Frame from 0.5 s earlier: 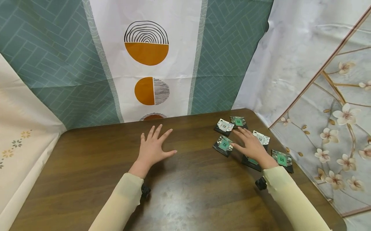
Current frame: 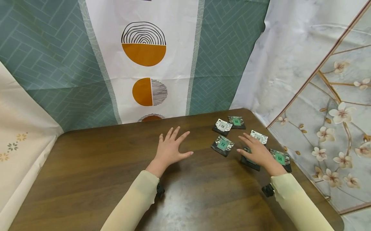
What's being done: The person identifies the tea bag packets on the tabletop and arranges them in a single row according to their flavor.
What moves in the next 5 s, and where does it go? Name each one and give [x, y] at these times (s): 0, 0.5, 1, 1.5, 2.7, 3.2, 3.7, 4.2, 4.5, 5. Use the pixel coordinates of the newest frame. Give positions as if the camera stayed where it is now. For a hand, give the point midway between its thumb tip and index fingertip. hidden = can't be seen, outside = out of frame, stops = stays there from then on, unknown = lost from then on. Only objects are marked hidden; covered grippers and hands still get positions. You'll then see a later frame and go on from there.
teal-label tea bag packet: [222, 146] [222, 146] [222, 146] [222, 146] [222, 146] [222, 146] [224, 145] [220, 145] [214, 146] [206, 147]
right hand: [237, 144] [242, 151] [243, 159] [244, 165] unknown

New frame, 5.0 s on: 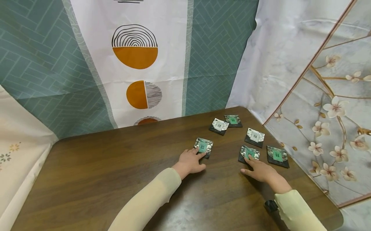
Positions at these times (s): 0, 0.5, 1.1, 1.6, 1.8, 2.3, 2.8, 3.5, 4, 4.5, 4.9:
teal-label tea bag packet: [203, 148] [193, 149] [180, 151] [167, 153] [162, 154] [145, 157] [128, 160] [113, 164] [107, 166] stops
left hand: [204, 159] [194, 161] [181, 165] [167, 167] [162, 168] [146, 171] [131, 174] [116, 178] [109, 179] stops

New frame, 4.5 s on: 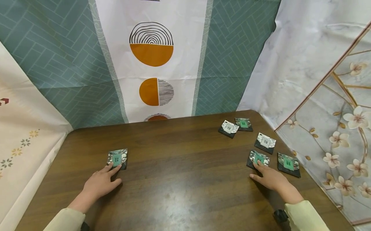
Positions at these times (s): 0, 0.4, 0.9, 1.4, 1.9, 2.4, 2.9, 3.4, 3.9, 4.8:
teal-label tea bag packet: [258, 160] [255, 159] [237, 154] [212, 151] [190, 152] [173, 153] [156, 154] [144, 156] stops
right hand: [250, 170] [247, 169] [230, 165] [206, 161] [183, 162] [165, 165] [147, 167] [134, 169] [132, 169] [151, 156]

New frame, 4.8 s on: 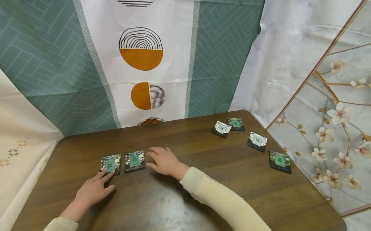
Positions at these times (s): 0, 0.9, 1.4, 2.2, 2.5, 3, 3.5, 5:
white tea bag packet: [221, 129] [221, 129] [221, 129] [221, 129] [221, 129] [219, 131] [211, 136] [172, 154]
right hand: [145, 159] [206, 144] [216, 137] [214, 137] [214, 137] [213, 139] [206, 147] [170, 169]

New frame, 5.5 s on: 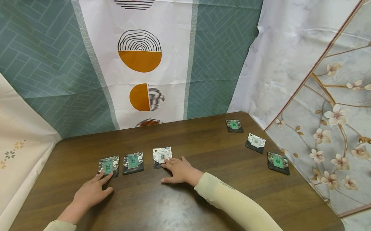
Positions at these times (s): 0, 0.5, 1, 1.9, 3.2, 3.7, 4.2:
right hand: [159, 173] [154, 174] [153, 173] [171, 156] [242, 145] [248, 148] [248, 149]

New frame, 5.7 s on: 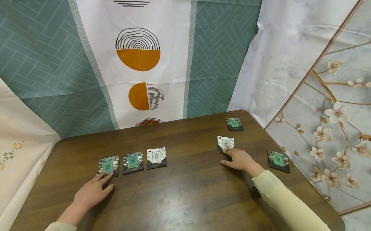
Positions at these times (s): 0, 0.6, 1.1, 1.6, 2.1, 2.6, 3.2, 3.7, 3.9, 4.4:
white tea bag packet: [226, 144] [209, 148] [196, 151] [185, 153] [182, 153] stops
right hand: [221, 157] [204, 161] [192, 164] [182, 167] unknown

